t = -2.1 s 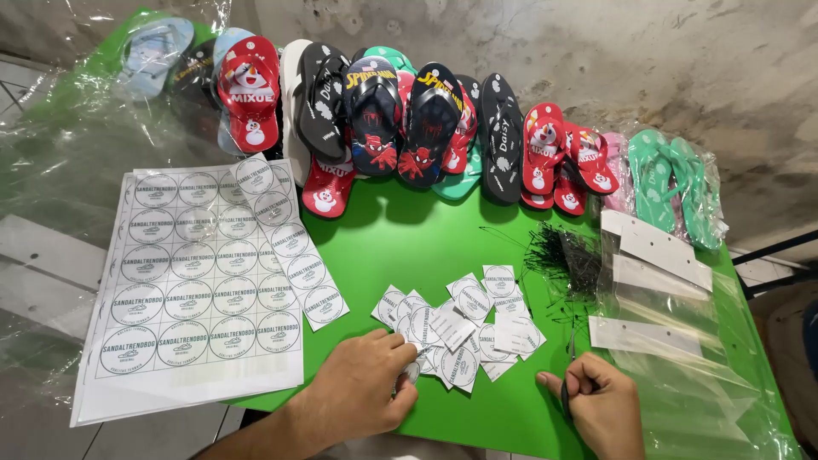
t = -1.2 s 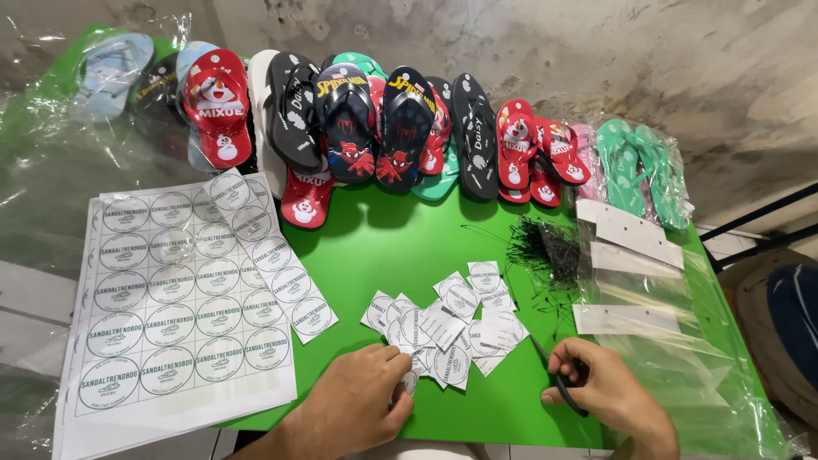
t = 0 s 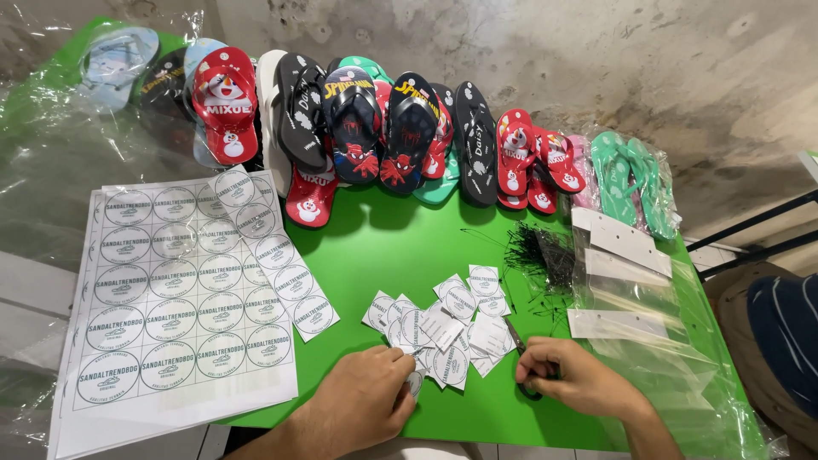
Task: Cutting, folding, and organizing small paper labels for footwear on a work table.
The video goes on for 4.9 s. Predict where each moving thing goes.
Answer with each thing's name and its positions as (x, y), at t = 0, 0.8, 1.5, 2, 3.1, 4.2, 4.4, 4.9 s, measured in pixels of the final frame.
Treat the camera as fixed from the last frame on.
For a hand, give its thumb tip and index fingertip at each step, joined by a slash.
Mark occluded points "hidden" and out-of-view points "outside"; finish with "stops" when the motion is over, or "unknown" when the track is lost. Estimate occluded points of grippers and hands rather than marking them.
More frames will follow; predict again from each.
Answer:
black-handled scissors: (528, 360) (547, 366) stops
small stack of paper labels: hidden (418, 362) (441, 365) (451, 366) (425, 289) (407, 278) stops
square paper label with round logo: (456, 298) (456, 298) (456, 298) (456, 298) (456, 298) (456, 298) (454, 297) (460, 279)
left hand: (413, 390)/(401, 388) (403, 388)/(409, 379) (425, 377)/(431, 365) (433, 375)/(456, 350) (426, 272)/(438, 279) (407, 230)/(434, 283) (412, 234)/(435, 284) (413, 278)/(435, 280)
right hand: (529, 382)/(524, 385) (439, 357)/(433, 327) (486, 375)/(487, 372) (485, 377)/(486, 363) (452, 271)/(451, 270) (494, 347)/(486, 308) (494, 337)/(487, 315) (468, 291)/(480, 301)

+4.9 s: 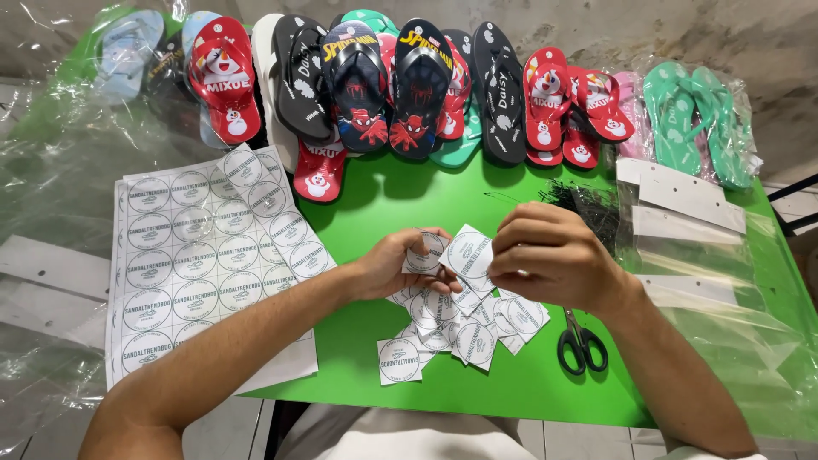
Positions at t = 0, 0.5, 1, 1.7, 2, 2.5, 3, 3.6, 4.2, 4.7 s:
square paper label with round logo: (469, 254) (444, 261) (435, 266) hidden hidden hidden hidden hidden hidden hidden
square paper label with round logo: hidden hidden hidden hidden hidden (485, 268) (483, 263) (488, 249) (455, 253) (438, 261)
left hand: (428, 252)/(454, 252) (437, 225)/(455, 249) (445, 229)/(465, 271) (421, 200)/(460, 253) (420, 198)/(468, 241) (418, 195)/(453, 240) (423, 196)/(445, 244) (431, 201)/(453, 246) (444, 212)/(474, 256) (450, 219)/(481, 251)
right hand: (479, 267)/(493, 278) (458, 252)/(462, 271) (450, 246)/(449, 263) (444, 258)/(437, 246) (434, 274)/(441, 258) (485, 262)/(483, 244) (490, 287)/(481, 259) (494, 257)/(493, 254) (441, 258)/(448, 238) (447, 257)/(449, 244)

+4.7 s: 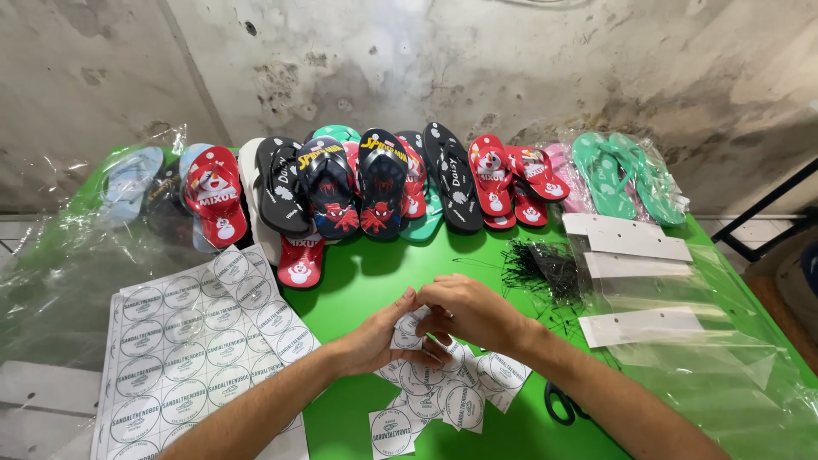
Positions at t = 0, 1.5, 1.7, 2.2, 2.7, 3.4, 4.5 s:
square paper label with round logo: hidden (454, 308) (454, 309) (452, 304) (439, 269) (406, 325) hidden
left hand: (415, 287)/(449, 312) (408, 288)/(436, 313) (409, 288)/(435, 314) (416, 304)/(435, 308) (415, 300)/(434, 310) (400, 282)/(441, 314) (392, 276)/(428, 296)
right hand: (419, 323)/(419, 310) (455, 320)/(451, 296) (457, 320)/(452, 298) (451, 317)/(451, 294) (442, 280)/(448, 240) (410, 314)/(413, 308) (480, 320)/(477, 293)

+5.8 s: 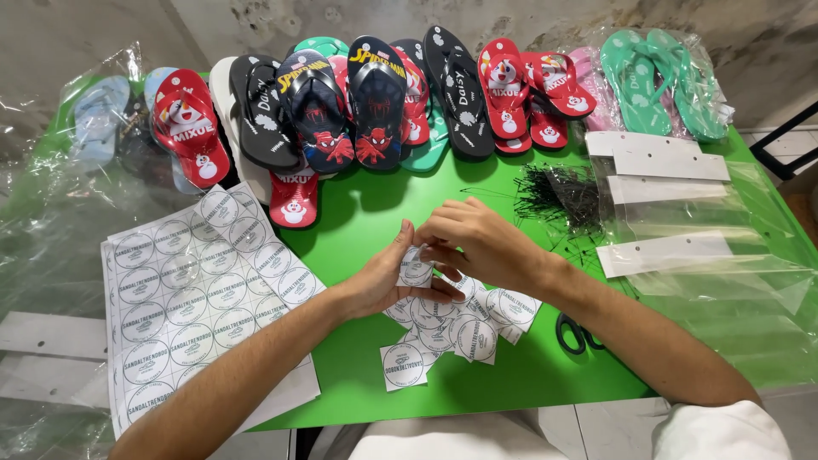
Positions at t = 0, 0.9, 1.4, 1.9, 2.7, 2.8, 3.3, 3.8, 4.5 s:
square paper label with round logo: hidden hidden (484, 245) (482, 249) (478, 234) (477, 229) (425, 266) (420, 268) hidden
left hand: (409, 218)/(460, 244) (410, 222)/(449, 251) (406, 218)/(443, 248) (404, 217)/(444, 249) (405, 217)/(448, 250) (405, 217)/(450, 249) (412, 220)/(455, 248) (413, 223)/(458, 252) (408, 221)/(435, 248)
right hand: (419, 256)/(429, 246) (412, 283)/(427, 262) (487, 243)/(481, 215) (497, 276)/(488, 243) (482, 242)/(494, 227) (481, 234)/(487, 218) (433, 265)/(431, 252) (425, 268)/(430, 244) (488, 260)/(484, 233)

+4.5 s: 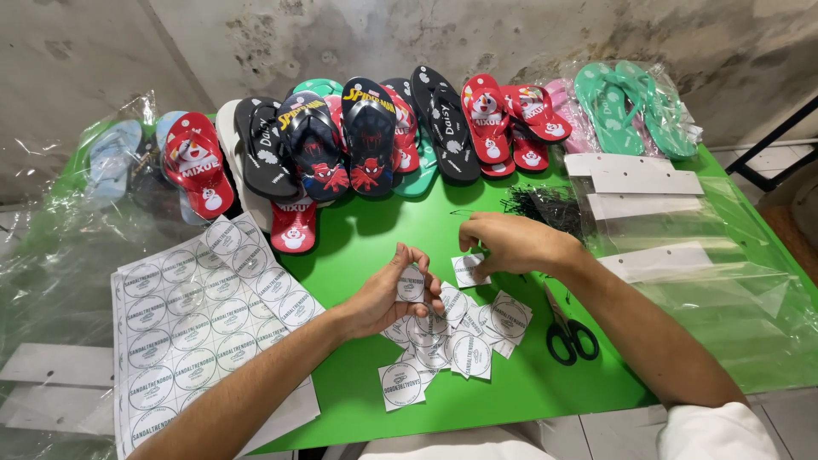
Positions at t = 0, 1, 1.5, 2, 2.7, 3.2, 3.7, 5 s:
small stack of paper labels: (410, 284) (412, 286) (411, 287) (412, 287) (392, 267) (397, 272) stops
square paper label with round logo: (470, 270) (416, 285) (412, 286) (411, 287) hidden hidden hidden hidden
square paper label with round logo: hidden hidden hidden hidden (446, 304) (445, 300) (445, 297) (446, 282)
left hand: (401, 242)/(428, 267) (406, 243)/(447, 260) (403, 241)/(448, 265) (399, 237)/(417, 270) (366, 228)/(419, 236) (372, 231)/(426, 242) (375, 231)/(430, 246) (378, 233)/(430, 249)
right hand: (479, 277)/(474, 251) (426, 272)/(427, 265) (416, 275)/(420, 263) (409, 309)/(415, 279) (462, 288)/(453, 264) (461, 314)/(450, 287) (460, 311)/(447, 288) (455, 308)/(446, 262)

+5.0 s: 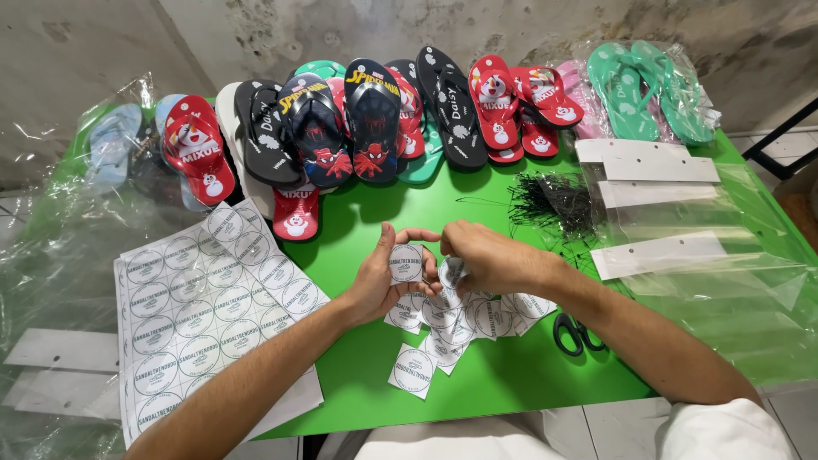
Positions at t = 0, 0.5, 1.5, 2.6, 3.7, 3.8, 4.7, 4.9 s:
square paper label with round logo: (413, 371) (413, 371) (413, 371) (413, 371) (420, 374) (417, 372) (410, 267) (412, 270)
square paper label with round logo: (451, 272) (454, 225) (414, 258) (409, 265) hidden hidden hidden hidden
left hand: (382, 222)/(435, 238) (386, 222)/(433, 245) (396, 226)/(446, 243) (393, 224)/(426, 251) (395, 222)/(418, 249) (399, 224)/(419, 250) (389, 225)/(432, 242) (398, 230)/(433, 245)
right hand: (460, 299)/(452, 252) (447, 225)/(449, 215) (417, 248)/(411, 231) (405, 289)/(406, 250) (412, 369)/(398, 364) (410, 369)/(408, 366) (426, 256)/(419, 243) (422, 259)/(419, 248)

